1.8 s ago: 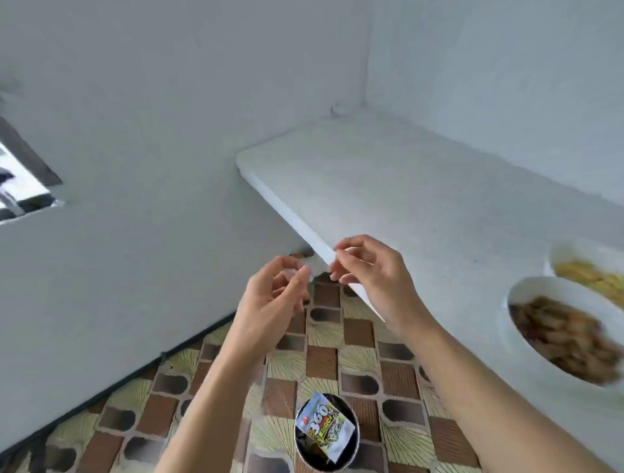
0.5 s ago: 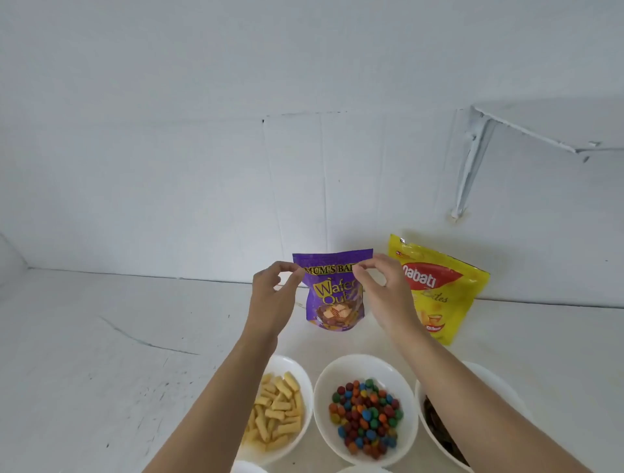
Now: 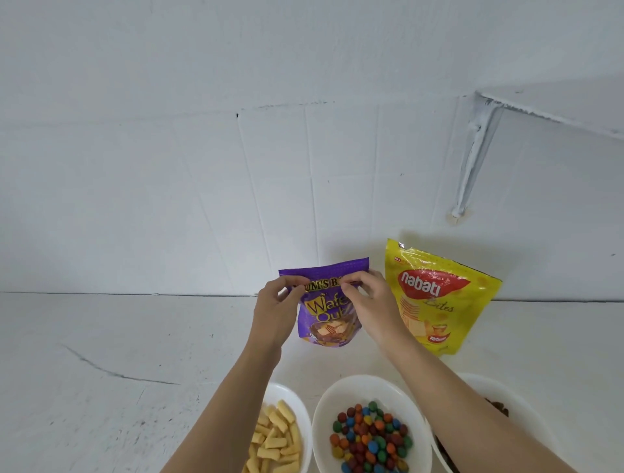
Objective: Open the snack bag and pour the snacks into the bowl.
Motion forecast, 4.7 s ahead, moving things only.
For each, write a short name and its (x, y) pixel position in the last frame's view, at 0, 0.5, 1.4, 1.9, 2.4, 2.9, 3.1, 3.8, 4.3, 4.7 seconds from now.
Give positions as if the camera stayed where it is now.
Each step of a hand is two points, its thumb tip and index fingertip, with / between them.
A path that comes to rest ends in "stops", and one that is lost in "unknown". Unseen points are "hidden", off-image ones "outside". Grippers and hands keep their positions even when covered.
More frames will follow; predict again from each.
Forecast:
purple wafer cubes snack bag: (328, 303) (292, 295) outside outside outside outside outside outside outside outside
left hand: (298, 284)/(306, 285) (250, 279)/(261, 271) outside outside outside outside outside outside outside outside
right hand: (344, 282)/(340, 279) (322, 273)/(315, 268) outside outside outside outside outside outside outside outside

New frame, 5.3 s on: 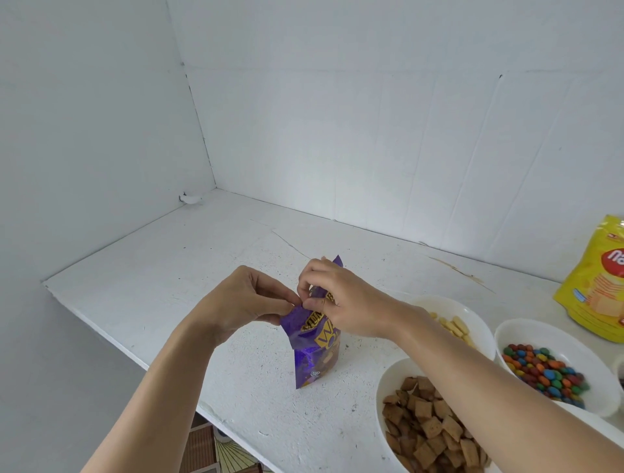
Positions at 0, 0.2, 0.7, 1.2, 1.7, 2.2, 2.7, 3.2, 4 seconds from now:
purple wafer cubes snack bag: (314, 333) (315, 332) (320, 330) (320, 330) (319, 331) (332, 326) (332, 332) (331, 321) (327, 326)
left hand: (287, 313)/(299, 306) (287, 310)/(300, 304) (290, 300)/(302, 302) (297, 313)/(308, 310) (296, 297)/(315, 297) (308, 285)/(324, 297) (323, 283)/(342, 273) (317, 297)/(345, 269) (312, 272)/(327, 269)
right hand: (303, 302)/(306, 304) (307, 303)/(307, 305) (306, 296)/(308, 297) (313, 305)/(317, 306) (308, 295)/(318, 296) (343, 282)/(354, 301) (338, 284)/(342, 299) (336, 325)/(342, 310) (326, 312)/(335, 310)

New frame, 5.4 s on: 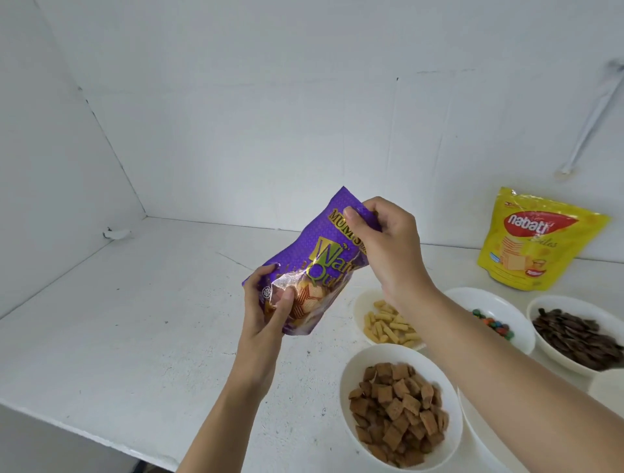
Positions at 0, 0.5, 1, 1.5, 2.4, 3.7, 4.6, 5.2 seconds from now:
purple wafer cubes snack bag: (314, 265) (382, 281) (431, 311) (474, 353) (506, 385) (573, 325) (599, 326) (570, 348)
left hand: (290, 290)/(277, 266) (340, 297)/(329, 272) (372, 299)/(369, 289) (408, 329)/(411, 323) (485, 332)/(475, 309) (595, 243)/(595, 209) outside outside
right hand: (347, 208)/(360, 229) (413, 225)/(424, 210) (478, 270)/(480, 255) (537, 324)/(533, 306) (549, 359)/(546, 340) outside/(621, 296) (599, 325)/outside (576, 343)/(608, 339)

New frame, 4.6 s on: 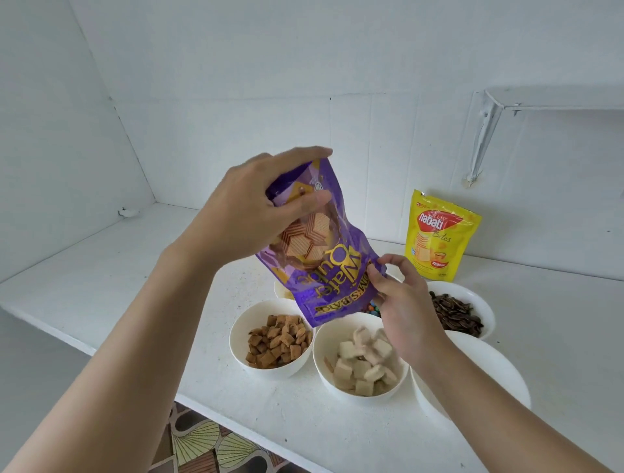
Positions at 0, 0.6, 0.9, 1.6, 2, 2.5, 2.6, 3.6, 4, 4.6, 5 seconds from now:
purple wafer cubes snack bag: (317, 252) (324, 273) (326, 274) (325, 281) (339, 294) (349, 282) (350, 282) (342, 283) (291, 282) (70, 387) outside
left hand: (329, 189)/(329, 149) (326, 231)/(324, 194) (321, 226)/(323, 189) (327, 238)/(322, 201) (343, 255)/(344, 225) (308, 258)/(305, 223) (320, 263)/(322, 239) (317, 292)/(314, 284) (261, 296)/(263, 290) outside outside
right hand: (366, 269)/(377, 264) (370, 288)/(383, 283) (371, 290)/(384, 285) (369, 295)/(382, 297) (346, 298)/(342, 280) (360, 281)/(363, 266) (359, 281)/(363, 267) (373, 269)/(376, 257) (352, 307)/(339, 288) (143, 317)/(136, 321) (18, 419)/(32, 393)

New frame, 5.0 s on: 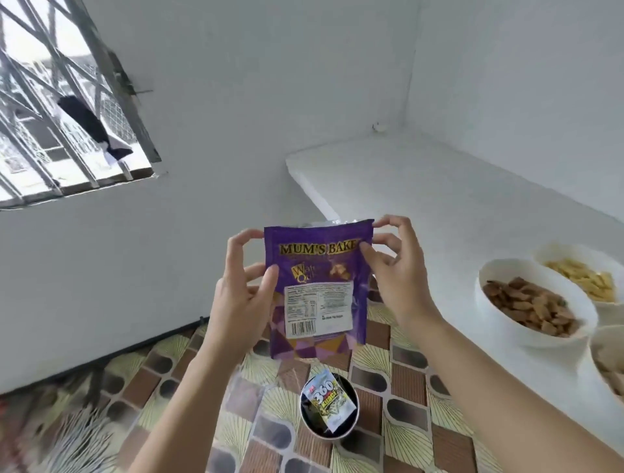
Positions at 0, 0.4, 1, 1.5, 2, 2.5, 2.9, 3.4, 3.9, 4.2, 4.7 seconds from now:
purple wafer cubes snack bag: (318, 289) (300, 311) (317, 375) (330, 418) (325, 399) (325, 402) (323, 404) (321, 404) (329, 401) (330, 407) (328, 410)
left hand: (272, 266)/(263, 242) (274, 308)/(275, 292) (304, 378)/(304, 368) (319, 417)/(318, 405) (313, 400)/(311, 391) (313, 404)/(312, 394) (315, 413)/(313, 403) (332, 421)/(325, 427) (326, 412)/(326, 413) (321, 401)/(323, 395) (309, 410)/(315, 410)
right hand: (365, 239)/(375, 228) (331, 271)/(325, 266) (327, 362)/(327, 356) (338, 405)/(336, 396) (333, 426)/(331, 399) (337, 419)/(336, 399) (338, 418)/(336, 404) (341, 418)/(338, 419) (334, 407)/(329, 405) (338, 394)/(336, 389) (339, 403)/(336, 401)

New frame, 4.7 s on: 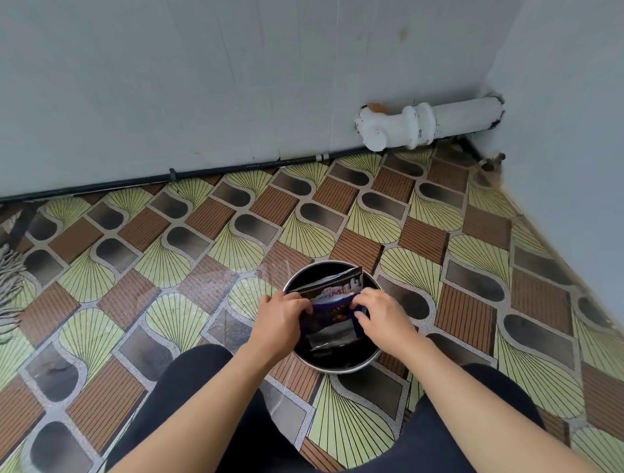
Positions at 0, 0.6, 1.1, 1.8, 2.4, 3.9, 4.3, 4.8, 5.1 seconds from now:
purple wafer cubes snack bag: (331, 317) (341, 245) (341, 245) hidden hidden hidden hidden hidden hidden
left hand: (296, 308)/(307, 312) (312, 116)/(334, 124) unknown
right hand: (355, 310)/(350, 307) (364, 120)/(360, 119) unknown

